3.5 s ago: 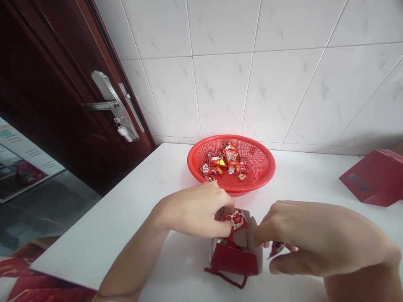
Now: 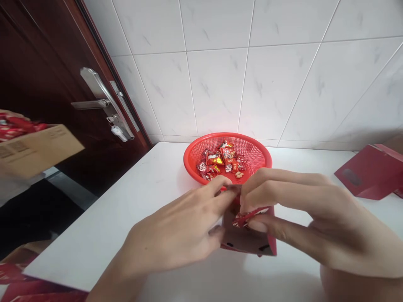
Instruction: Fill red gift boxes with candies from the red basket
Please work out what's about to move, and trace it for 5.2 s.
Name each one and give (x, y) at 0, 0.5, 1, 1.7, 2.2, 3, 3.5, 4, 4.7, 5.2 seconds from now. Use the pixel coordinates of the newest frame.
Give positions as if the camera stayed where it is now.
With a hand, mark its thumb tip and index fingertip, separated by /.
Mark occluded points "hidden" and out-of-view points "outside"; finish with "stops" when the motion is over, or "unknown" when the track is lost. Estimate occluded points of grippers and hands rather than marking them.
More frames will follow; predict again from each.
small red gift box with cord handles: (248, 228) (249, 227) (259, 241) (249, 234) (244, 230) (246, 231) (243, 233) (244, 235) (249, 234) (251, 228)
left hand: (221, 224)/(242, 211) (221, 225)/(241, 211) (241, 252)/(258, 215) (228, 230)/(243, 206) unknown
right hand: (254, 214)/(245, 224) (261, 205)/(237, 202) (277, 211)/(257, 203) (277, 223)/(273, 228) (263, 221)/(265, 230) (273, 219)/(268, 220) (267, 230)/(257, 231) (262, 226)/(258, 233) (258, 229)/(257, 207) (254, 241)/(253, 215)

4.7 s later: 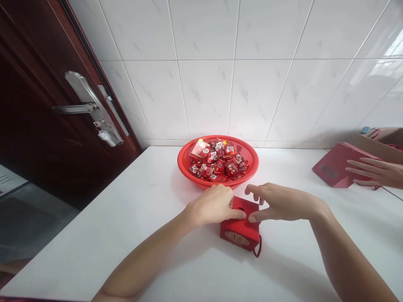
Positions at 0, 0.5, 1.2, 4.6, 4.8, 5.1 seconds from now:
small red gift box with cord handles: (241, 224) (242, 226) (287, 188) (350, 169) stops
pink packet with red edges: (200, 149) (200, 149) (200, 149) (206, 138) (214, 139) (221, 137)
left hand: (245, 218)/(223, 213) (245, 207)/(223, 210) (240, 210)/(228, 211) (203, 142)/(200, 142) (209, 142)/(207, 142) (214, 142)/(213, 140)
right hand: (249, 219)/(247, 201) (246, 229)/(244, 208) (288, 187)/(279, 174) unknown

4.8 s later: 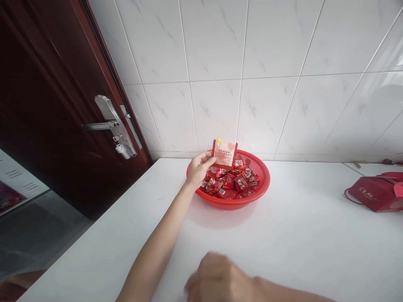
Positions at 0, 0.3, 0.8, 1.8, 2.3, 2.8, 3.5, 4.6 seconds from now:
pink packet with red edges: (224, 154) (231, 153) (218, 166) (238, 159) (239, 159) (238, 167) (205, 157) (203, 173)
left hand: (220, 157)/(217, 156) (225, 158)/(224, 155) (231, 165)/(230, 167) (238, 168)/(239, 166) (236, 170)/(235, 175) (237, 176)/(227, 183) (200, 162)/(201, 168) unknown
right hand: outside (260, 160)/(257, 160) (233, 164)/(229, 165) (237, 170)/(230, 165) (237, 169)/(230, 164) (248, 157)/(245, 162) (243, 164)/(241, 163) (243, 172)/(239, 173)

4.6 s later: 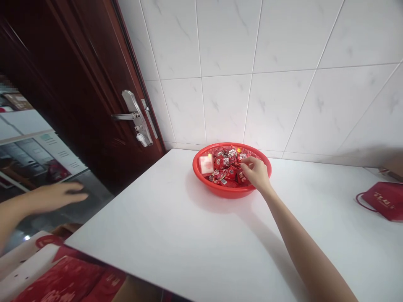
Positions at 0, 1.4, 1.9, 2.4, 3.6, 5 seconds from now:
red patterned gift box with white lining: (66, 281) hidden hidden (166, 221) (210, 212) (210, 212)

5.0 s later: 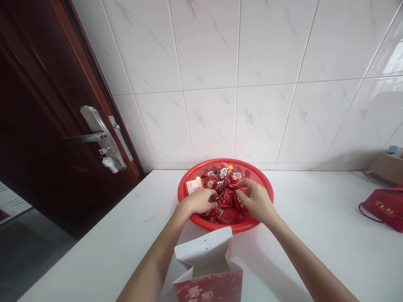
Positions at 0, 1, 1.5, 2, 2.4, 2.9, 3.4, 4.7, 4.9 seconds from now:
red-orange snack packet: hidden hidden hidden (231, 187) (229, 187) (229, 190) (237, 187) (233, 198) (232, 191)
left hand: (216, 206)/(217, 202) (218, 204)/(223, 192) (218, 205)/(223, 198) (224, 201)/(229, 184) (226, 194)/(228, 179) (224, 182)/(227, 180) (210, 175)/(213, 173) (222, 187)/(217, 197) (231, 189)/(225, 195)
right hand: (239, 190)/(236, 188) (245, 197)/(231, 188) (244, 201)/(240, 202) (240, 189)/(237, 191) (233, 187)/(233, 186) (232, 183)/(235, 187) (237, 177)/(242, 186) (235, 197)/(234, 194) (229, 192)/(233, 188)

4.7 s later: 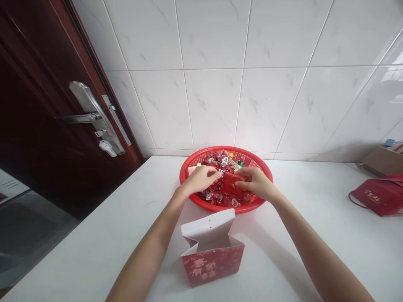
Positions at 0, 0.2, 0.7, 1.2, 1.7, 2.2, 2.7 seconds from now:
red-orange snack packet: (233, 184) (233, 176) (231, 171) (233, 171) (234, 169) (241, 163) (240, 164)
small red wrapped candy: hidden hidden hidden hidden hidden (223, 172) (224, 163)
left hand: (224, 173)/(218, 183) (233, 174)/(226, 181) (229, 166)/(229, 169) unknown
right hand: (235, 183)/(234, 180) (231, 178)/(234, 174) (231, 173)/(226, 167) (232, 172)/(233, 169) (233, 170)/(237, 170) (239, 165)/(242, 166) (239, 164)/(242, 165)

